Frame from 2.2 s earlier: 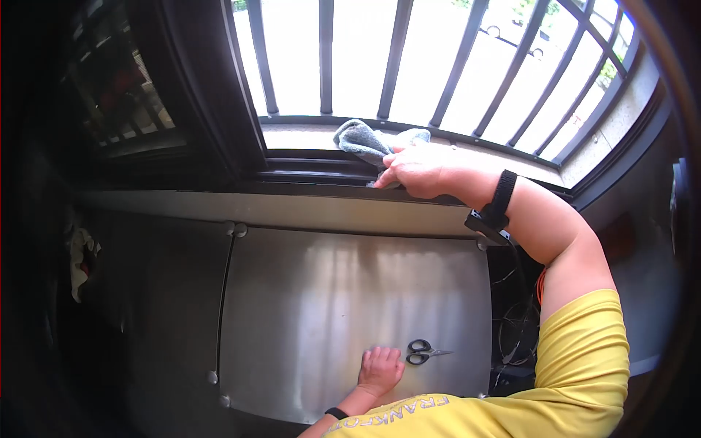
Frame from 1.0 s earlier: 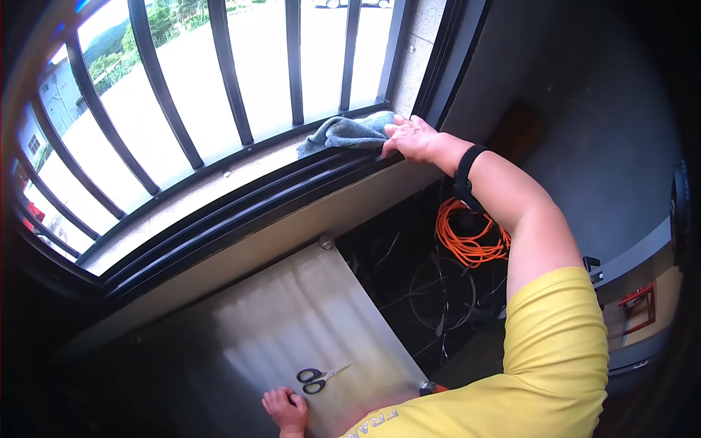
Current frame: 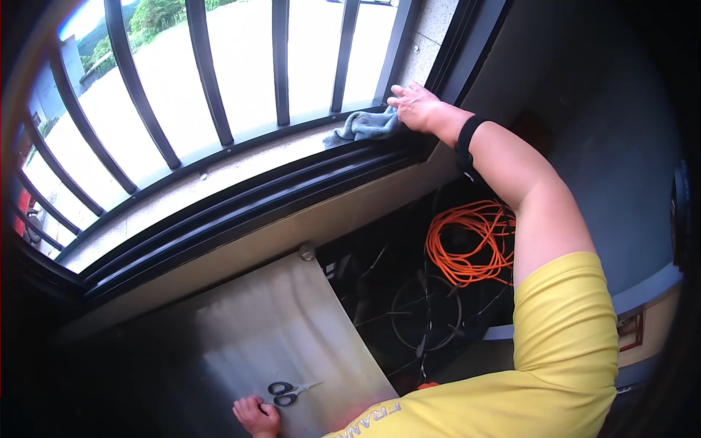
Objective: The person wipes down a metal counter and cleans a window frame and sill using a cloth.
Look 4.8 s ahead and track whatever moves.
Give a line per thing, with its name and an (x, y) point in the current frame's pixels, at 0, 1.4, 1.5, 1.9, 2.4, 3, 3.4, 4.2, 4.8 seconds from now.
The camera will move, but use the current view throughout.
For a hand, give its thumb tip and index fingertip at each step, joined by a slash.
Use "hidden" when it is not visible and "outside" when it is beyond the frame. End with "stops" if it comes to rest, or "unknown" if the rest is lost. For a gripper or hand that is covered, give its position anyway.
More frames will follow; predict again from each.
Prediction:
grey-blue cleaning cloth: (367, 126) (429, 183) (436, 245) (468, 293) (392, 258) (196, 386) (169, 296) (223, 273) (371, 219)
left hand: (263, 407)/(260, 407) outside outside unknown
right hand: (404, 118)/(405, 120) (509, 38)/(470, 53) (495, 101)/(458, 116) (484, 189)/(463, 209) (445, 177)/(434, 185) (279, 402)/(263, 397) (222, 332)/(217, 311) (271, 331)/(268, 323) (377, 281)/(372, 274)

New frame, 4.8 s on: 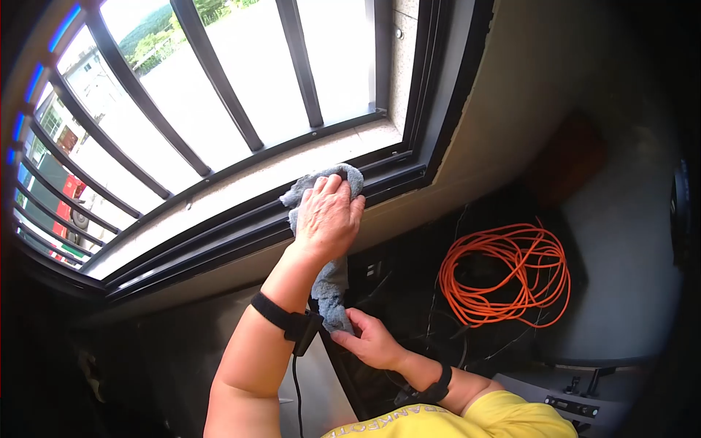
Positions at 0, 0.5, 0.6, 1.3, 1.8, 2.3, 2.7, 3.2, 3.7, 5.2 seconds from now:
grey-blue cleaning cloth: (332, 268) (394, 235) (391, 235) (378, 249) (379, 237) (381, 250) (380, 254) (383, 263) (338, 280) (377, 250)
left hand: (362, 198)/(345, 195) (416, 185)/(409, 164) (407, 180)/(407, 163) (407, 197)/(410, 181) (379, 177)/(382, 163) (406, 200)/(407, 184) (402, 203)/(404, 179) (365, 216)/(359, 197) (293, 210)/(294, 207) (387, 172)/(390, 160)
right hand: (332, 334)/(334, 323) (389, 312)/(386, 303) (391, 315)/(388, 306) (375, 321)/(374, 312) (384, 327)/(382, 318) (382, 327)/(380, 316) unknown

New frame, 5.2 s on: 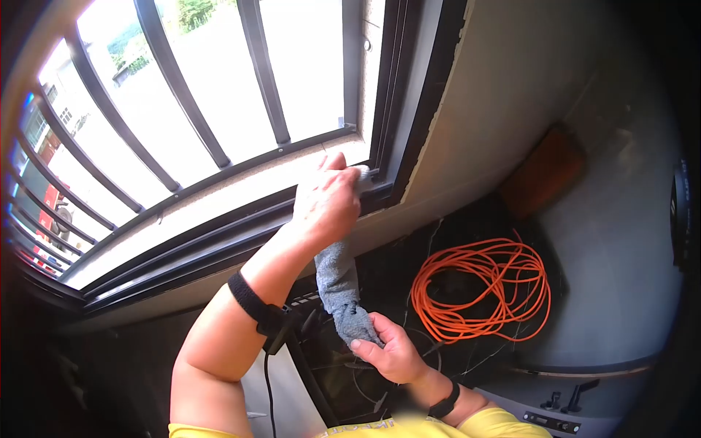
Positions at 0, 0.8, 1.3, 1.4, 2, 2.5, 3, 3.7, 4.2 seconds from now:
grey-blue cleaning cloth: (337, 274) (352, 273) (354, 270) (350, 269) (344, 277) (339, 285) (464, 208) (343, 196) (407, 129)
left hand: (350, 193)/(355, 180) (380, 211)/(377, 180) (383, 200)/(385, 187) (377, 203)/(381, 192) (377, 219)/(370, 202) (342, 209)/(322, 202) (438, 121)/(432, 84) (294, 294)/(285, 256) (231, 350)/(232, 348)
right hand: (352, 344)/(348, 331) (363, 341)/(360, 327) (358, 339)/(353, 325) (359, 338)/(354, 323) (349, 345)/(345, 331) (359, 351)/(356, 338) (480, 258)/(500, 193) (378, 211)/(362, 156) (372, 148)/(377, 133)

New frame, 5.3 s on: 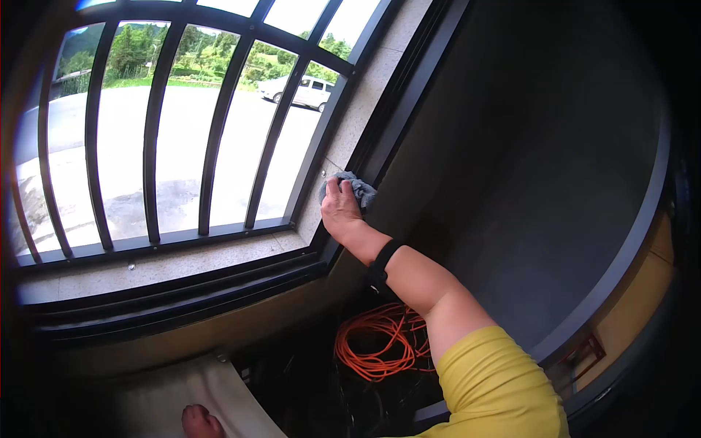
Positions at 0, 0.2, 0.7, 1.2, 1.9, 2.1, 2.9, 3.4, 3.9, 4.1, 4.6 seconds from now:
grey-blue cleaning cloth: (353, 188) (330, 231) (320, 203) (284, 222) (286, 236) (283, 205) (263, 239) (162, 264) (202, 251) (128, 275) (110, 295)
right hand: (331, 206)/(335, 197) (311, 249)/(312, 242) (299, 205)/(300, 197) (291, 193)/(289, 187) (287, 232)/(284, 231) (289, 180)/(285, 174) (271, 238)/(261, 232) (174, 277)/(164, 266) (201, 260)/(207, 251) (134, 278)/(135, 275) (112, 291)/(122, 283)

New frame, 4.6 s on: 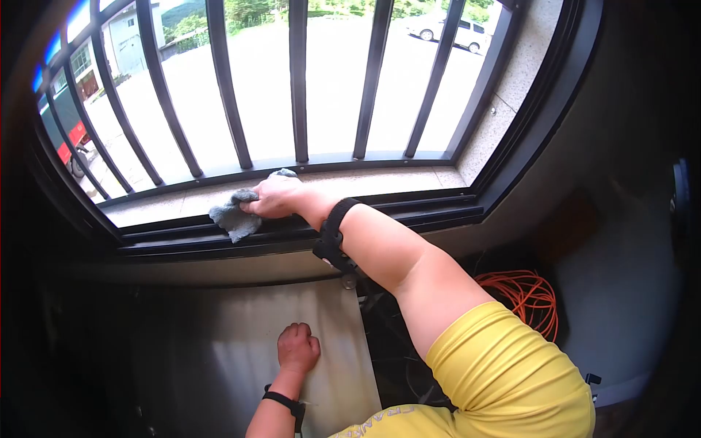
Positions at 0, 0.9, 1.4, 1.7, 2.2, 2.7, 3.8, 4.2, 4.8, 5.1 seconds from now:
grey-blue cleaning cloth: (241, 212) (314, 138) (317, 144) (267, 207) (433, 166) (387, 184) (376, 213) (470, 203) (434, 217) (387, 221)
right hand: (243, 208)/(256, 201) (319, 134)/(319, 123) (320, 134)/(313, 122) (272, 212)/(269, 203) (434, 154)/(443, 154) (384, 178)/(392, 183) (339, 222)/(349, 216) (461, 199)/(470, 196) (408, 227)/(420, 219) (385, 218)/(391, 210)

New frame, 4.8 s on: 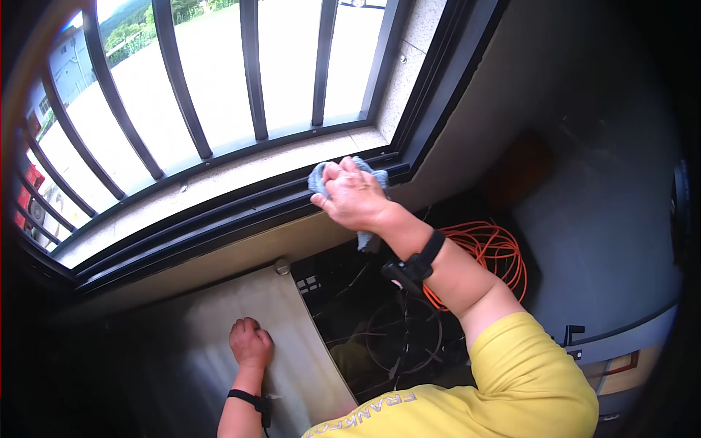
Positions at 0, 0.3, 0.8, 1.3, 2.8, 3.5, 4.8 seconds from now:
grey-blue cleaning cloth: (345, 186) (291, 201) (263, 208) (356, 196) (227, 226) (360, 186) (385, 207)
right hand: (315, 202)/(331, 190) (286, 198)/(295, 188) (262, 210)/(247, 209) (337, 172)/(327, 175) (210, 212)/(192, 207) (340, 223)/(336, 194) (386, 191)/(380, 185)

